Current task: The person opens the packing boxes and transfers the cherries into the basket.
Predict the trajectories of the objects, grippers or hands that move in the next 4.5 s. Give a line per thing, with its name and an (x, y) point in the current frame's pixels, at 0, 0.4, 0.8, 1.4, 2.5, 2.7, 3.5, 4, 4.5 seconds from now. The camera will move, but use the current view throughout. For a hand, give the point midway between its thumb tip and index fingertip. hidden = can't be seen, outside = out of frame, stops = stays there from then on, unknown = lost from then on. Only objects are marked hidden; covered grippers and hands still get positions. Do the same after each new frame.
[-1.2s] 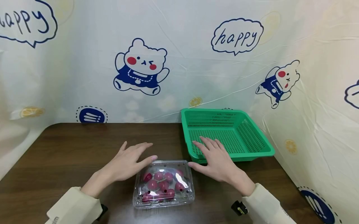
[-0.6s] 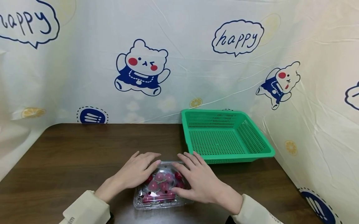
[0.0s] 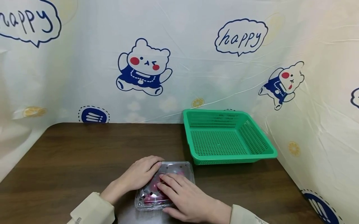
clear plastic clamshell box: (165, 185) (165, 184) (165, 184) (161, 178) (160, 171) (160, 170) (157, 169) (155, 168) (153, 167)
left hand: (157, 163) (156, 163) (153, 163) (145, 160) (138, 165) (138, 163) (146, 157) (149, 164) (148, 162)
right hand: (155, 199) (154, 197) (154, 196) (156, 188) (161, 177) (162, 173) (157, 180) (154, 184) (153, 181)

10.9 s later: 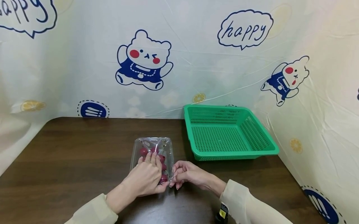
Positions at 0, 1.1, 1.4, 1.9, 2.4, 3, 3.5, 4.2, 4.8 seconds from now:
left hand: (157, 170) (156, 170) (158, 170) (159, 173) (159, 170) (159, 172) (158, 169) (151, 169) (151, 160)

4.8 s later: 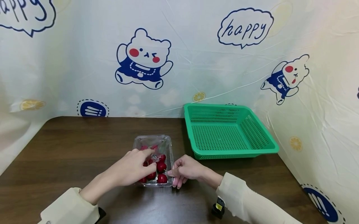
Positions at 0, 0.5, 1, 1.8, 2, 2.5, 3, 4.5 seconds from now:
left hand: (151, 159) (146, 154) (139, 156) (131, 148) (127, 144) (101, 141) (102, 146) (100, 164)

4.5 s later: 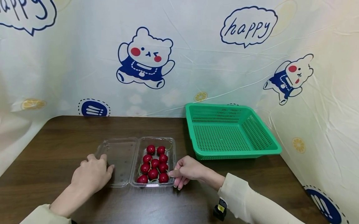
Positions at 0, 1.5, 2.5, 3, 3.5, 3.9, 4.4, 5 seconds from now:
left hand: (101, 164) (104, 162) (128, 157) (130, 159) (130, 161) stops
right hand: (166, 177) (167, 177) (166, 177) (166, 177) (166, 177) (167, 178) (162, 163) (146, 151)

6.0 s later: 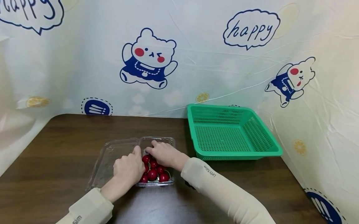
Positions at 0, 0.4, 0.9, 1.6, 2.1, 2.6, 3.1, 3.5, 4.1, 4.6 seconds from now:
red cherry: hidden hidden hidden (150, 145) (157, 132) (170, 118) (181, 113) (189, 110) (203, 112) (213, 120)
right hand: (146, 156) (145, 157) (145, 156) (144, 148) (149, 134) (163, 119) (174, 113) (182, 110) (196, 113) (206, 121)

